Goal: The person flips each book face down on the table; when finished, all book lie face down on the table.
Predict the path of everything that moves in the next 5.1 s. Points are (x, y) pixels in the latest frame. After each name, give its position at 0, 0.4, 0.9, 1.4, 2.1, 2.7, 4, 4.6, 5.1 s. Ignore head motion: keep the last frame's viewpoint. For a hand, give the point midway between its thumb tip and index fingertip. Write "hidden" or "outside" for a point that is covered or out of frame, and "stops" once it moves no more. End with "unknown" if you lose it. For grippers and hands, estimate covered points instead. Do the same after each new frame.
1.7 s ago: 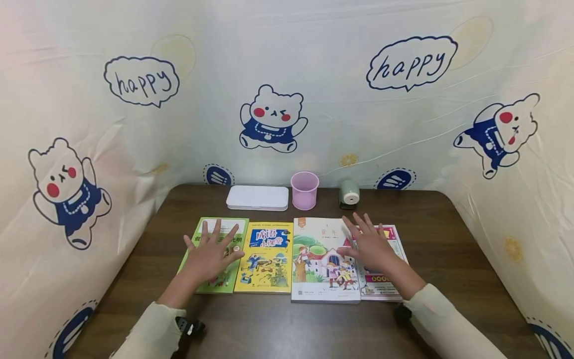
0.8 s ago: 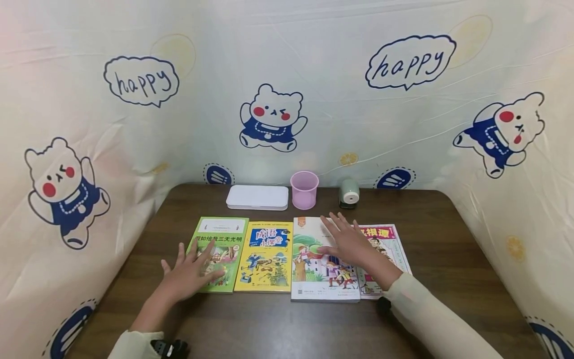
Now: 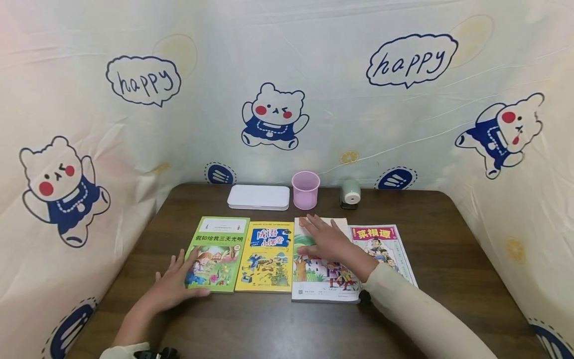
left hand: (195, 268) (189, 272) (185, 274) (184, 272) (185, 272) (184, 272) (179, 271) (174, 264) (173, 258)

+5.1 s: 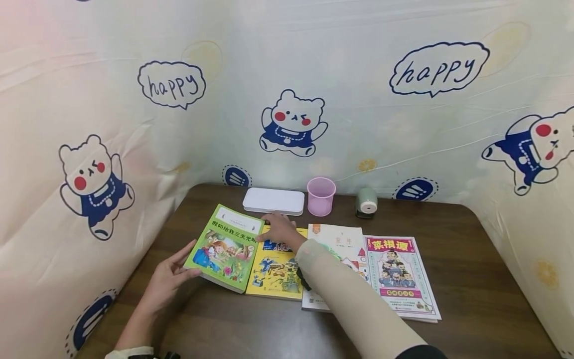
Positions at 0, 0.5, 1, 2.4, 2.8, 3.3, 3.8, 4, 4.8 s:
left hand: (190, 255) (191, 248) (197, 247) (203, 260) (214, 260) (222, 268) (221, 269) (221, 271) (221, 275)
right hand: (250, 228) (247, 225) (237, 208) (223, 199) (232, 203) (239, 210) (243, 217) (244, 220) (246, 227)

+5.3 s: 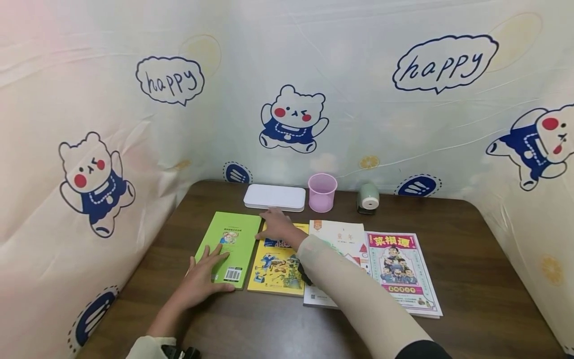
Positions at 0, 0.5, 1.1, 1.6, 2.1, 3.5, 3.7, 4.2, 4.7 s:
right hand: (249, 225) (258, 227) (282, 230) (291, 229) stops

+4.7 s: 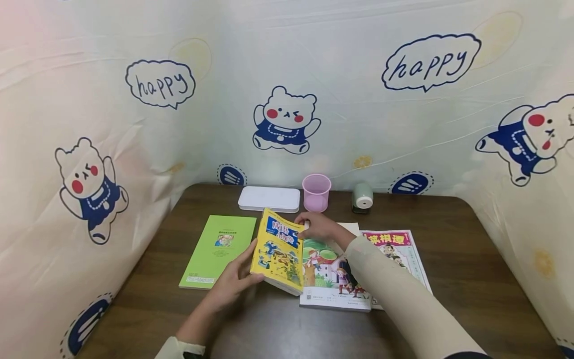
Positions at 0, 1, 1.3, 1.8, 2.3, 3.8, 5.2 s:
left hand: (253, 255) (256, 247) (257, 249) (260, 253) (261, 256) (271, 274) (261, 278)
right hand: (287, 232) (285, 226) (278, 221) (268, 203) (266, 204) (286, 211) (288, 227)

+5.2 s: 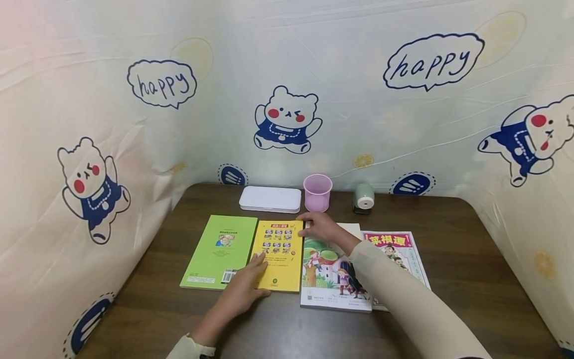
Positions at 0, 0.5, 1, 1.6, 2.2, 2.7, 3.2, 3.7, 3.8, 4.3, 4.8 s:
left hand: (260, 278) (261, 277) (263, 278) (263, 280) (267, 280) (265, 280) (281, 281) (302, 293) (302, 293) (303, 286) (305, 279)
right hand: (288, 227) (288, 229) (292, 227) (313, 229) (340, 229) stops

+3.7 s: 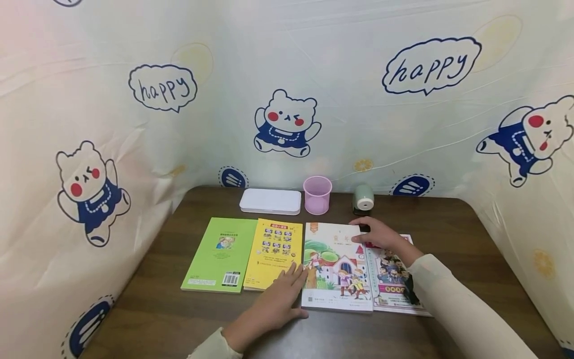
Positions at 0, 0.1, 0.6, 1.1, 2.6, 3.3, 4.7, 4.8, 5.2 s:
white book with castle illustration: (335, 265) (335, 265) (337, 265) (338, 264) (338, 263) (332, 261) (321, 252) (319, 251) (311, 252)
left hand: (301, 293) (301, 292) (302, 286) (304, 278) (305, 276) (302, 274) (315, 280) (314, 279) (307, 277)
right hand: (343, 230) (343, 231) (343, 230) (343, 231) (343, 230) (332, 230) (308, 203) (307, 202) (302, 200)

